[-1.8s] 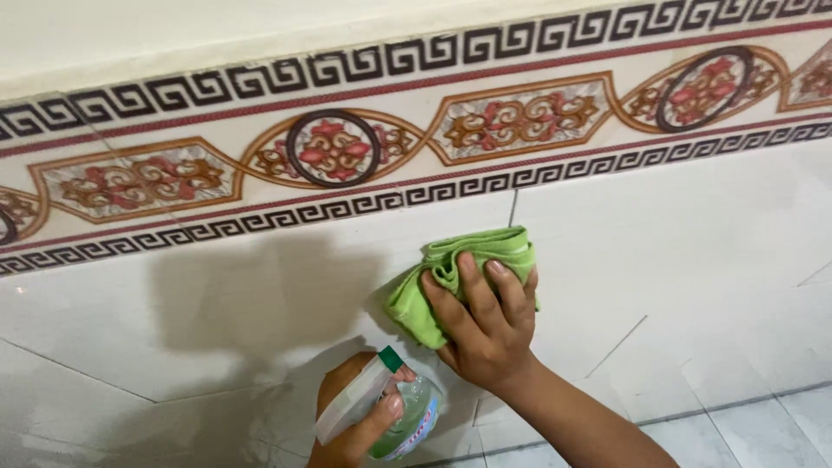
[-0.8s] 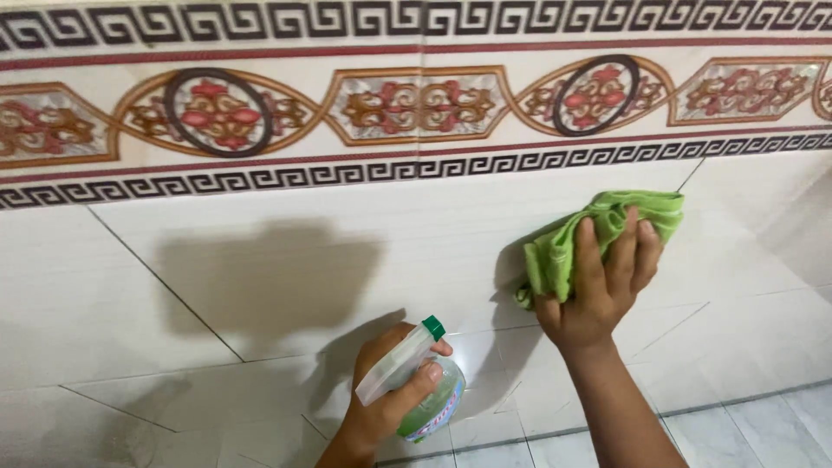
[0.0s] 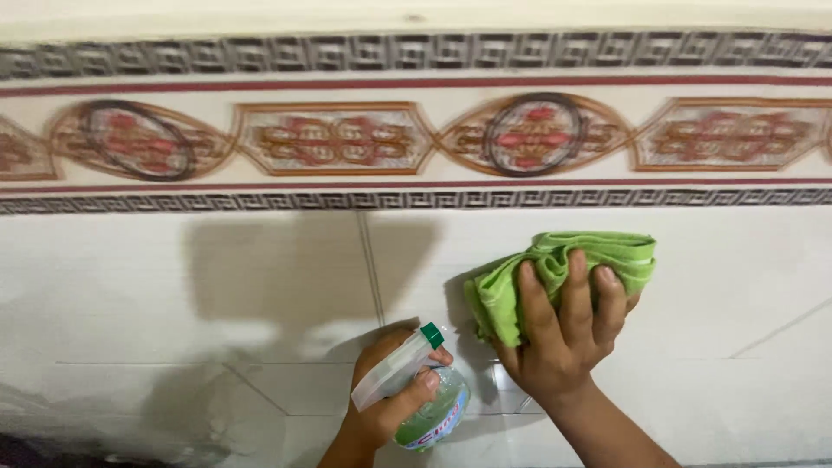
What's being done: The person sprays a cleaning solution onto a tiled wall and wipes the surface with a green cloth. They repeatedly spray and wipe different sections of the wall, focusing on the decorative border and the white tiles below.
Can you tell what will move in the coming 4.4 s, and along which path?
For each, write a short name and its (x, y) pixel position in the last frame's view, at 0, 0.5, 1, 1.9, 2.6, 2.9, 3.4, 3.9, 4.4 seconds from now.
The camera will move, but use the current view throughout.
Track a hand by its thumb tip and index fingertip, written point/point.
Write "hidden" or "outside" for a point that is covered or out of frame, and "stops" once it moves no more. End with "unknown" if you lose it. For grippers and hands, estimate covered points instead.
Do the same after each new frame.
green cloth: (559, 279) (501, 214) (752, 44) outside (732, 208) (570, 273) (569, 396) outside outside
spray bottle with green nozzle: (421, 394) (411, 390) (503, 354) (547, 352) (462, 396) (416, 404) (369, 445) outside outside
left hand: (428, 383)/(440, 361) (419, 381)/(425, 358) (517, 341)/(528, 314) (570, 337)/(585, 318) (478, 383)/(493, 363) (426, 389)/(437, 368) (381, 442)/(396, 428) outside outside
right hand: (496, 306)/(525, 266) (433, 256)/(452, 200) (638, 114)/(709, 1) outside (670, 230)/(763, 198) (506, 300)/(558, 255) (584, 395)/(589, 383) outside outside

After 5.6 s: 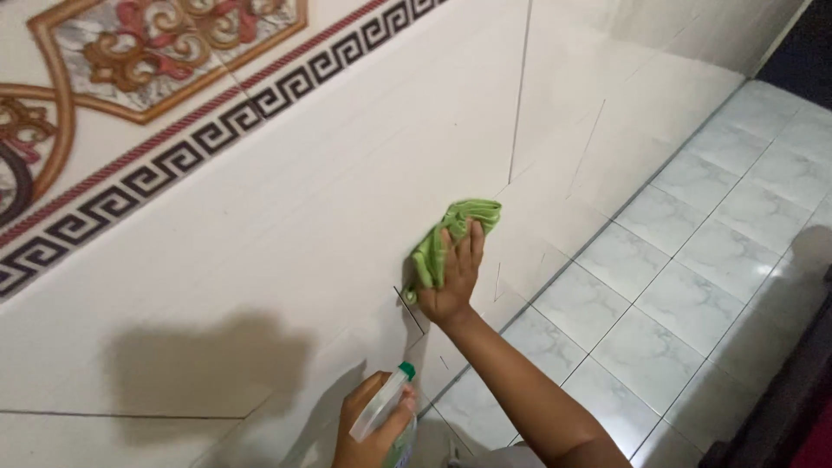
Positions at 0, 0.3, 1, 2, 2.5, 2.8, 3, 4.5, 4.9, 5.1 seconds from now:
green cloth: (451, 238) (496, 224) (576, 178) (471, 208) (369, 302) (343, 319) (349, 328) (306, 364) (269, 407) (279, 391)
spray bottle with green nozzle: (391, 416) (384, 400) (436, 355) (435, 359) (353, 444) (350, 448) (359, 448) outside outside outside
left hand: (408, 407)/(410, 396) (402, 390)/(403, 383) (454, 344)/(454, 338) (437, 333)/(433, 322) (356, 413)/(353, 402) (351, 423)/(347, 406) (362, 424)/(358, 405) outside outside outside
right hand: (421, 260)/(441, 227) (472, 235)/(507, 206) (569, 181)/(582, 168) (452, 238)/(462, 199) (366, 327)/(347, 307) (338, 333)/(312, 327) (350, 343)/(320, 342) (308, 380)/(270, 390) (273, 431)/(237, 433) (288, 410)/(247, 412)

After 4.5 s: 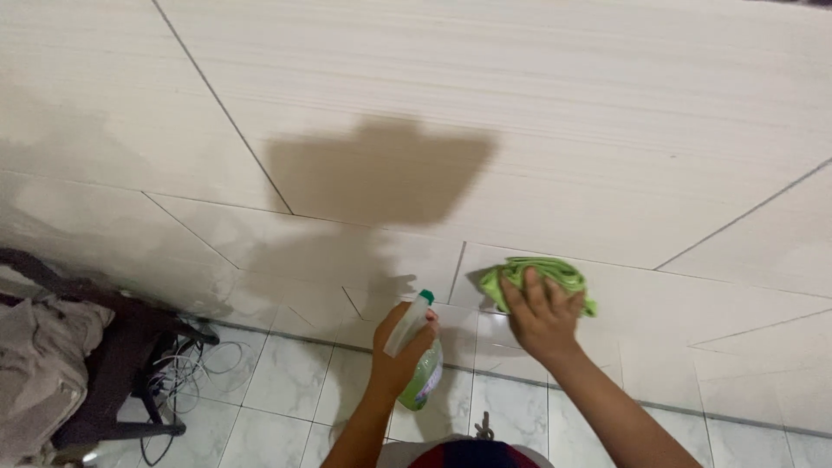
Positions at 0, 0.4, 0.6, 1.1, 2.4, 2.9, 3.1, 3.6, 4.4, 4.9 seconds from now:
green cloth: (536, 282) (484, 284) (495, 279) (523, 274) (498, 263) (556, 296) (749, 288) (593, 275) (620, 343) (618, 327)
spray bottle with green nozzle: (417, 355) (405, 341) (417, 339) (464, 350) (409, 350) (429, 342) (471, 344) (530, 353) (543, 353) (549, 348)
left hand: (433, 331)/(433, 318) (424, 321)/(425, 312) (437, 319)/(440, 311) (479, 331)/(486, 320) (432, 325)/(430, 316) (453, 326)/(456, 315) (493, 328)/(496, 319) (546, 338)/(553, 326) (561, 336)/(563, 325) (569, 342)/(572, 332)
right hand: (517, 292)/(502, 275) (468, 299)/(455, 280) (484, 296)/(469, 273) (514, 291)/(494, 271) (476, 278)/(464, 257) (543, 317)/(533, 291) (718, 290)/(779, 284) (556, 287)/(563, 264) (653, 348)/(637, 334) (646, 332)/(637, 322)

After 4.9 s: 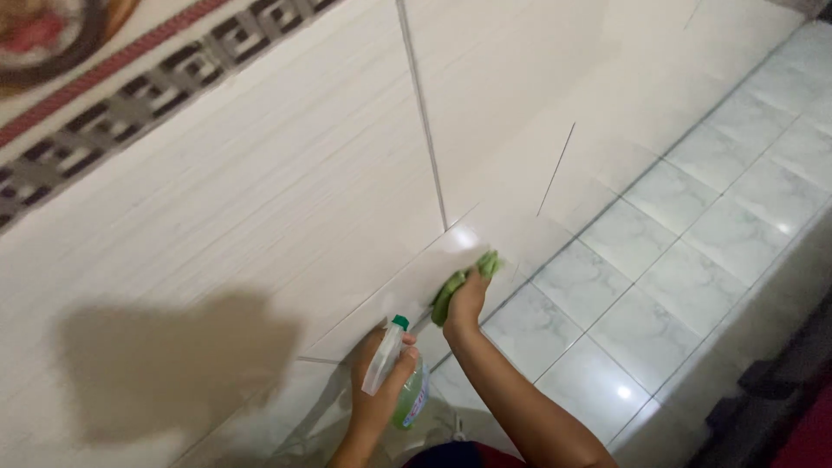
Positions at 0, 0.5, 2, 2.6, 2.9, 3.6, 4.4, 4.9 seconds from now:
green cloth: (462, 283) (467, 183) (427, 312) (409, 287) (412, 287) (416, 286) (420, 282) (457, 238)
spray bottle with green nozzle: (402, 377) (363, 391) (348, 409) (356, 406) (358, 401) (365, 396) (370, 393) (376, 393)
left hand: (411, 357)/(410, 343) (372, 369)/(374, 352) (356, 383)/(361, 372) (362, 385)/(364, 368) (364, 382)/(367, 365) (370, 379)/(373, 362) (376, 377)/(379, 360) (387, 381)/(391, 367)
right hand: (476, 272)/(472, 265) (443, 203)/(482, 164) (457, 291)/(429, 296) (396, 305)/(429, 268) (386, 308)/(425, 268) (385, 313)/(423, 266) (389, 309)/(429, 262) (431, 251)/(470, 220)

